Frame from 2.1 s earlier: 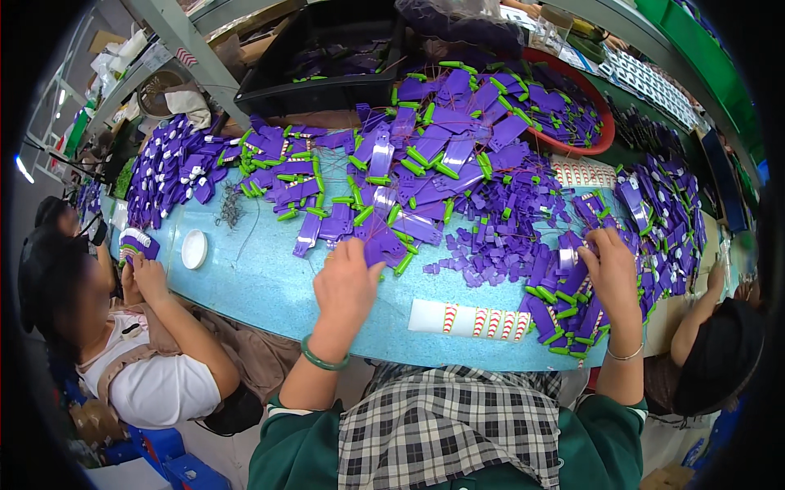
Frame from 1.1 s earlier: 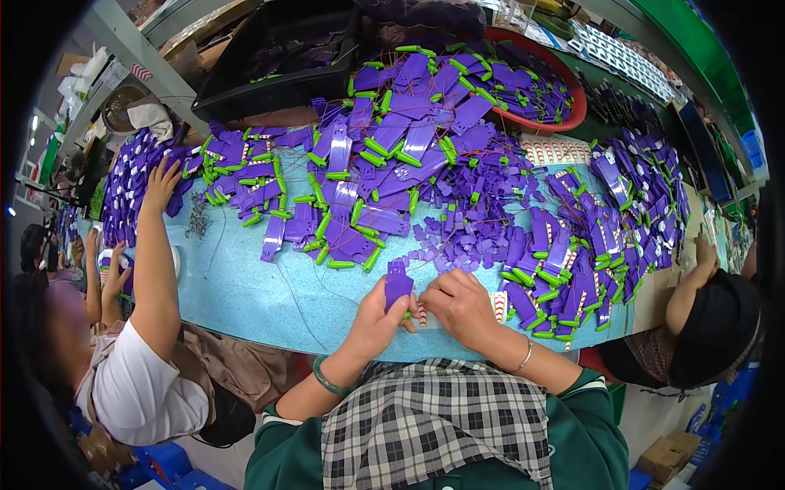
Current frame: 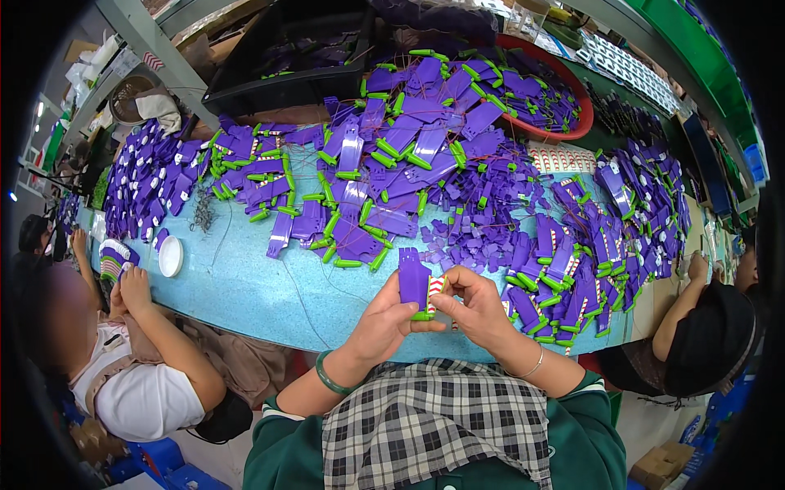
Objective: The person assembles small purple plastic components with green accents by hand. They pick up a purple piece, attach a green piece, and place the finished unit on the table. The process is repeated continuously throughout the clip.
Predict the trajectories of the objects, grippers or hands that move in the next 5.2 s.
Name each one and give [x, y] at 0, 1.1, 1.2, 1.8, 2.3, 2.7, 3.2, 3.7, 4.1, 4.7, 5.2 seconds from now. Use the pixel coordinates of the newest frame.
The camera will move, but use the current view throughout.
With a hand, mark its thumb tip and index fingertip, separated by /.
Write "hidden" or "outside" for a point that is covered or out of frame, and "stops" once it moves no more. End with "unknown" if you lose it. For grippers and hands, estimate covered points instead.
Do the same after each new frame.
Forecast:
purple wing panel with green tip: [415, 284] [421, 298] [423, 299] [435, 320] [434, 312] [439, 326] [474, 277] [491, 269] [465, 270] [453, 325] [410, 317]
red-and-white chevron sticker: [435, 289] [439, 300] [443, 299] [433, 320] [448, 314] [454, 323] [482, 297] [505, 273] [485, 294] [458, 319] [420, 311]
red wire with green cap: hidden hidden hidden hidden hidden hidden hidden [439, 217] [436, 259] [436, 317] [431, 322]
left hand: [417, 305]/[425, 266] [434, 315]/[440, 294] [430, 311]/[442, 298] [439, 306]/[453, 324] [424, 315]/[429, 324] [426, 325]/[431, 327] [458, 280]/[456, 275] [441, 220]/[437, 211] [432, 266]/[439, 253] [432, 327]/[436, 322] [426, 328]/[424, 316]
right hand: [431, 300]/[436, 294] [435, 303]/[448, 293] [429, 308]/[439, 281] [449, 291]/[430, 292] [442, 289]/[450, 302] [435, 312]/[447, 336] [475, 291]/[479, 274] [492, 285]/[489, 253] [477, 281]/[474, 253] [466, 332]/[444, 312] [443, 336]/[430, 295]

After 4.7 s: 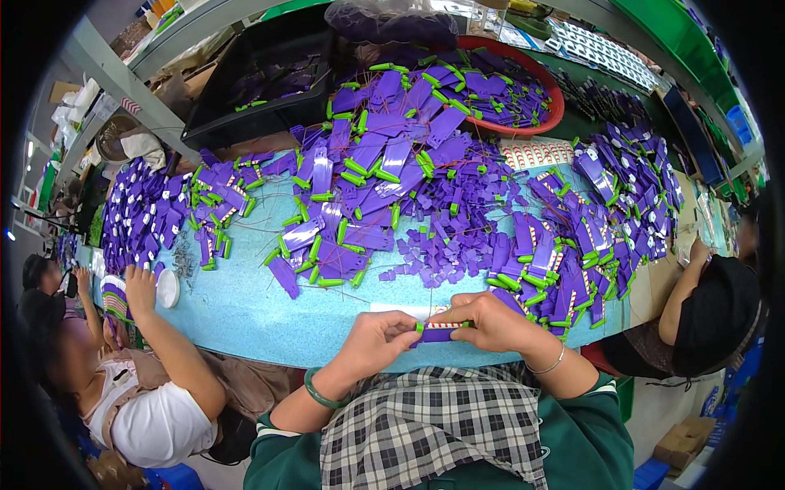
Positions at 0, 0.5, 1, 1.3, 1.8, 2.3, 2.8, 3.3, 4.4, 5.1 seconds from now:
purple wing panel with green tip: [439, 332] [390, 329] [327, 302] [307, 295] [411, 313] [418, 322] hidden hidden hidden hidden
purple wing panel with green tip: hidden hidden hidden hidden hidden hidden hidden [261, 184] [411, 302] [406, 289]
white sheet of red-striped stickers: [420, 311] [420, 311] [420, 311] [420, 311] [420, 311] [420, 311] [420, 311] [420, 311] [450, 304] hidden
red-and-white chevron sticker: [443, 326] [399, 322] [351, 308] [322, 298] hidden hidden hidden hidden hidden hidden
red-and-white chevron sticker: [440, 322] [440, 322] [440, 322] [440, 322] [440, 322] [440, 322] [440, 322] [440, 322] [443, 310] [427, 294]
left hand: [419, 336]/[422, 331] [407, 338]/[405, 327] [332, 305]/[332, 304] [312, 289]/[320, 281] [420, 317]/[418, 312] [432, 325]/[434, 327] [333, 270]/[338, 249] [252, 176]/[249, 160] [425, 315]/[430, 312] [409, 303]/[414, 271]
right hand: [453, 338]/[427, 321] [426, 344]/[407, 306] [435, 281]/[449, 278] [428, 282]/[435, 276] [423, 306]/[424, 298] [423, 313]/[430, 309] [511, 268]/[515, 252] [440, 317]/[441, 303] [451, 307]/[454, 302] [427, 308]/[432, 305]

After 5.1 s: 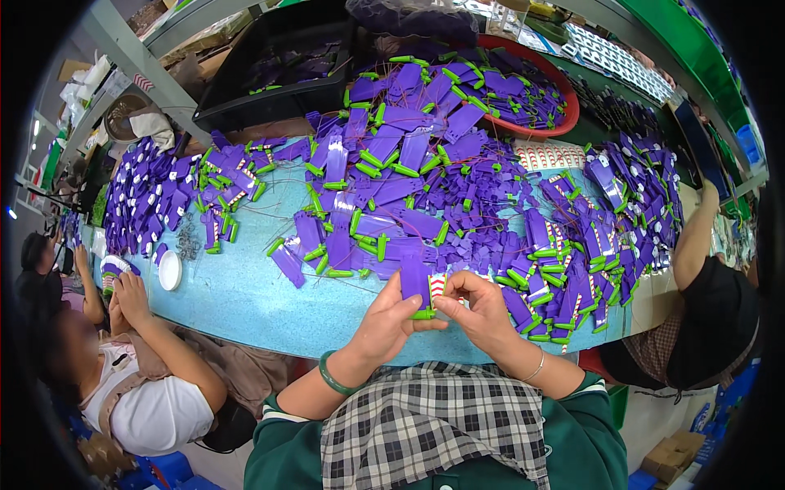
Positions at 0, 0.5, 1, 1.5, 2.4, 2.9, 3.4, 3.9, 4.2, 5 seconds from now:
purple wing panel with green tip: [416, 282] [415, 282] [419, 293] [426, 318] [431, 316] [439, 332] [522, 258] [524, 263] [531, 256] [527, 265]
red-and-white chevron sticker: [437, 288] [435, 286] [438, 296] [430, 310] [445, 319] [481, 300] [512, 281] [538, 264] [547, 259] [542, 268]
red wire with green cap: hidden hidden hidden hidden hidden hidden hidden hidden [453, 152] [501, 204]
left hand: [419, 296]/[424, 264] [419, 304]/[425, 264] [436, 311]/[439, 285] [423, 296]/[441, 319] [421, 327]/[419, 333] [425, 328]/[429, 331] [493, 264]/[493, 258] [480, 220]/[481, 215] [444, 164]/[449, 155] [481, 218]/[489, 210]
right hand: [435, 302]/[441, 299] [431, 302]/[439, 299] [436, 300]/[448, 302] [417, 326]/[422, 292] [432, 297]/[438, 308] [440, 320]/[442, 351] [518, 278]/[519, 267] [527, 279]/[525, 260] [533, 275]/[532, 255] [528, 283]/[528, 262]

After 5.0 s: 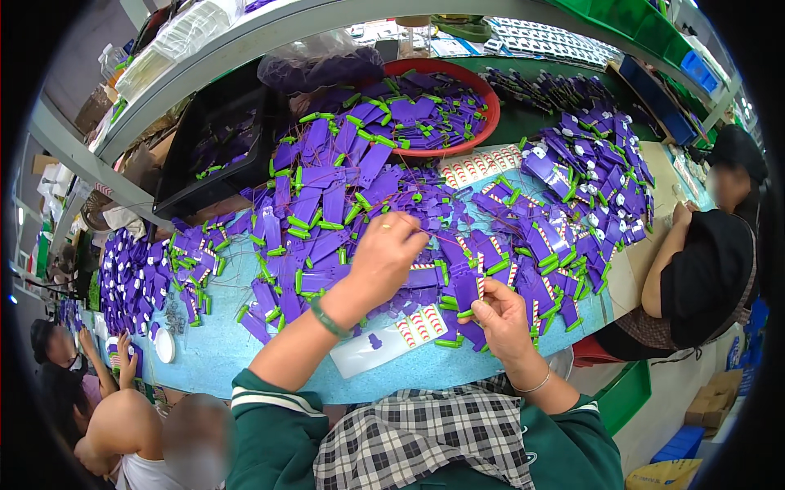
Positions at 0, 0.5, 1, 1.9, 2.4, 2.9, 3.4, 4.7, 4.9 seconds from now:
purple wing panel with green tip: [467, 287] [398, 323] [400, 359] [239, 334] [369, 331] [381, 351] [398, 345] hidden hidden
red-and-white chevron sticker: [481, 287] [445, 322] [411, 353] [247, 330] hidden hidden hidden hidden hidden
red wire with green cap: [429, 233] [371, 321] [394, 352] [263, 345] hidden hidden hidden hidden hidden
left hand: [412, 252]/[417, 243] [377, 332]/[368, 314] [391, 366]/[390, 352] [239, 328]/[242, 317] [371, 335]/[377, 329] [393, 353]/[392, 355] [410, 347]/[412, 352] [358, 341]/[353, 310] [372, 336]/[368, 317]
right hand: [471, 304]/[467, 284] [420, 334]/[406, 315] [415, 365]/[396, 347] [389, 315]/[384, 308] [390, 332]/[379, 321] [388, 346]/[390, 333] [401, 338]/[411, 333] [401, 338]/[400, 331] [401, 338]/[401, 334]

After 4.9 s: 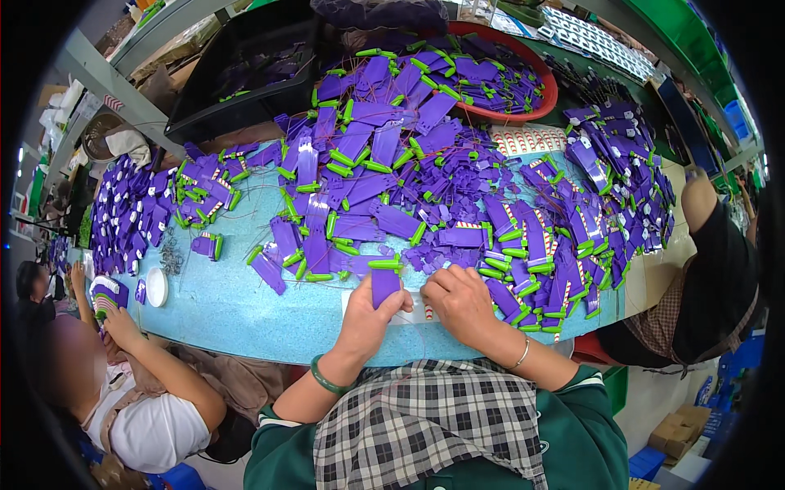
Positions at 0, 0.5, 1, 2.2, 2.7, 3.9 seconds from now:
purple wing panel with green tip: [385, 284] [350, 299] [406, 280] [397, 293] [378, 284] [397, 279]
red-and-white chevron sticker: [428, 310] [428, 310] [429, 314] [415, 287] [408, 278] [417, 283]
left hand: [404, 294]/[402, 273] [350, 295]/[362, 264] [409, 307]/[408, 267] [415, 303]/[411, 295] [404, 293]/[404, 296] [413, 303]/[412, 265]
right hand: [430, 300]/[431, 295] [432, 299]/[433, 296] [429, 303]/[427, 295] [434, 285]/[433, 277] [431, 280]/[436, 255] [414, 296]/[424, 292]

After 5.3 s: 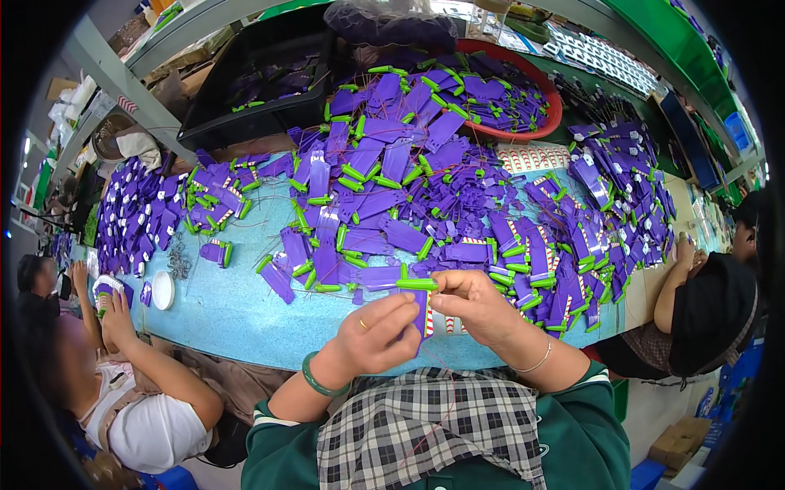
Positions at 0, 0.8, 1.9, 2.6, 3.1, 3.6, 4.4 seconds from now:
purple wing panel with green tip: [417, 314] [441, 310] [442, 271] [450, 333] [422, 342] [290, 285] [427, 308]
red-and-white chevron sticker: [429, 321] [454, 313] [451, 267] [455, 325] [392, 308] [304, 279] hidden
red wire with green cap: hidden hidden [428, 281] [432, 327] [386, 315] [322, 296] hidden
left hand: [409, 324]/[408, 328] [428, 310]/[429, 306] [428, 289]/[431, 271] [425, 333]/[428, 323] [432, 352]/[428, 343] [296, 273]/[298, 263] [434, 313]/[432, 310]
right hand: [430, 299]/[429, 303] [461, 313]/[463, 305] [453, 287]/[441, 273] [464, 337]/[445, 324] [442, 347]/[439, 336] [438, 292]/[441, 281] [446, 303]/[442, 296]

